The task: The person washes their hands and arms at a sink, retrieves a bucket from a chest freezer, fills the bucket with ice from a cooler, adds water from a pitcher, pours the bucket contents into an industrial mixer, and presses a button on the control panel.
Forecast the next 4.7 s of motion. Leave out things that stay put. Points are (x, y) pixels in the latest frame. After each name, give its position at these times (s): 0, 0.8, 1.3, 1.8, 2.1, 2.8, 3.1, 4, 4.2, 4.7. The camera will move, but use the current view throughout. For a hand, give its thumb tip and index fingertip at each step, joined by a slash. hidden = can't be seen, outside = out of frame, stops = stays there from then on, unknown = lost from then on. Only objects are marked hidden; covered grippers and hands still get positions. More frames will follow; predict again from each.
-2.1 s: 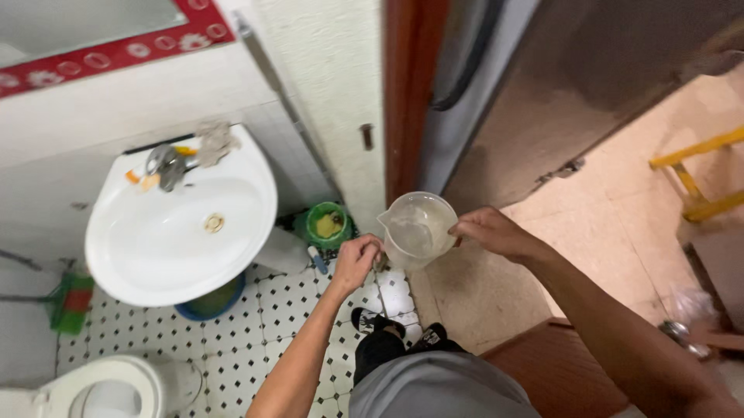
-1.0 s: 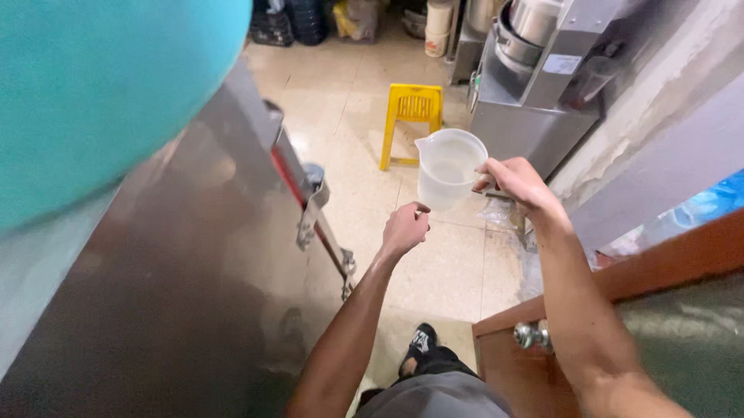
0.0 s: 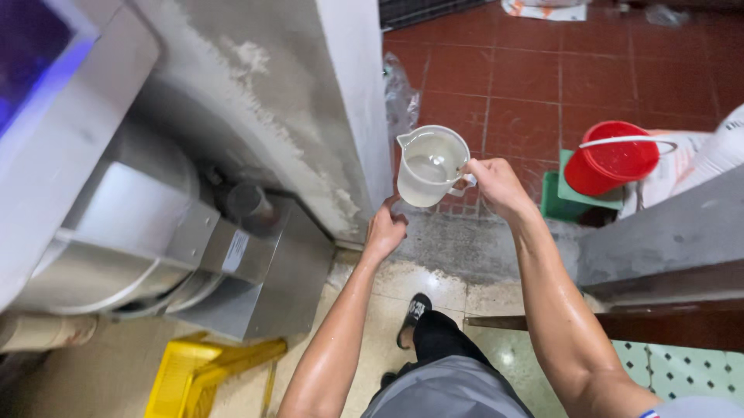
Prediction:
clear plastic measuring pitcher: (432, 165) (623, 62) (678, 60) (660, 106) (635, 115) (617, 111) (612, 113) (613, 106) (623, 94) (622, 97)
left hand: (401, 219)/(397, 197) (557, 74)/(563, 69) outside outside/(712, 0) outside (681, 7)/(678, 19) (681, 7)/(676, 19) (685, 3)/(679, 15) outside/(682, 13) outside/(681, 13)
right hand: (465, 167)/(459, 184) (637, 79)/(620, 89) (676, 78)/(659, 80) (643, 108)/(635, 112) (624, 112)/(616, 117) (619, 109)/(602, 111) (621, 111)/(603, 114) (633, 106)/(613, 112) (638, 93)/(621, 97) (638, 96)/(618, 99)

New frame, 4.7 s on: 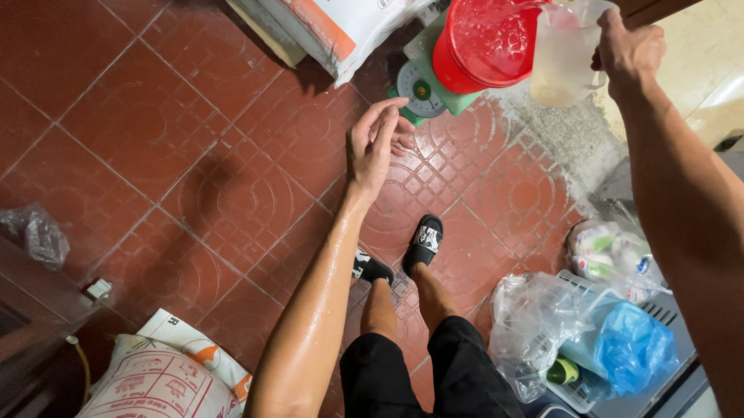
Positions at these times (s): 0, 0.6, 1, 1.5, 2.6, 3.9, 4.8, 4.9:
clear plastic measuring pitcher: (568, 52) (598, 36) (641, 35) (699, 7) outside outside outside outside
left hand: (393, 108)/(405, 101) (419, 99)/(431, 92) (499, 61)/(505, 60) (540, 24)/(540, 26) outside outside outside outside
right hand: (608, 14)/(602, 45) (624, 40)/(605, 63) (629, 42)/(622, 70) (658, 45)/(641, 70) outside outside outside outside

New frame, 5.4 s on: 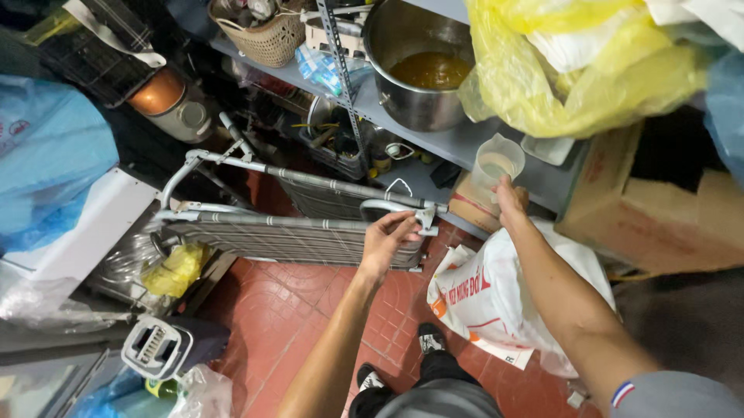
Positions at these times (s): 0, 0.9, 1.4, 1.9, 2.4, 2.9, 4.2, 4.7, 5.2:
clear plastic measuring pitcher: (498, 166) (481, 166) hidden hidden hidden hidden hidden hidden hidden
left hand: (410, 219)/(414, 214) (287, 299)/(296, 287) outside outside outside outside outside outside outside
right hand: (503, 173)/(498, 185) (336, 234)/(334, 223) outside outside outside outside unknown

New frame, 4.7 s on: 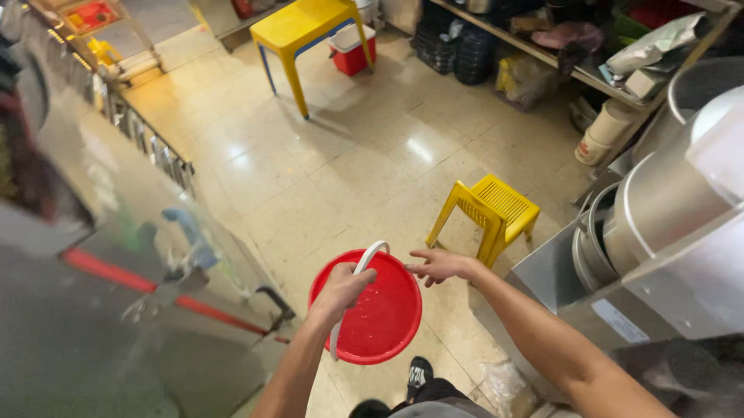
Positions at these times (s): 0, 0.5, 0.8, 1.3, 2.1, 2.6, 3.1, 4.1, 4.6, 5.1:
open red bucket with white handle: (366, 307) (380, 137) (417, 79) outside outside outside outside outside outside outside
left hand: (374, 273)/(371, 283) (391, 83)/(389, 93) (434, 25)/(431, 35) outside outside outside outside outside outside outside
right hand: (409, 267)/(414, 252) (416, 127)/(412, 121) (452, 76)/(452, 75) outside outside outside outside outside outside outside

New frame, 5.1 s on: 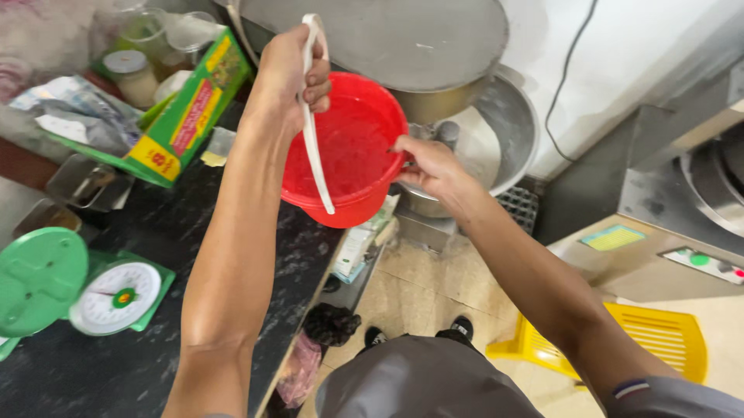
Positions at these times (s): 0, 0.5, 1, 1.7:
open red bucket with white handle: (339, 149) (529, 157) (551, 175) (544, 180)
left hand: (308, 30)/(317, 54) (576, 53)/(570, 79) (624, 134)/(609, 142) (598, 143)/(588, 139)
right hand: (397, 145)/(392, 147) (588, 170)/(577, 169) (602, 197)/(599, 191) (584, 179)/(586, 185)

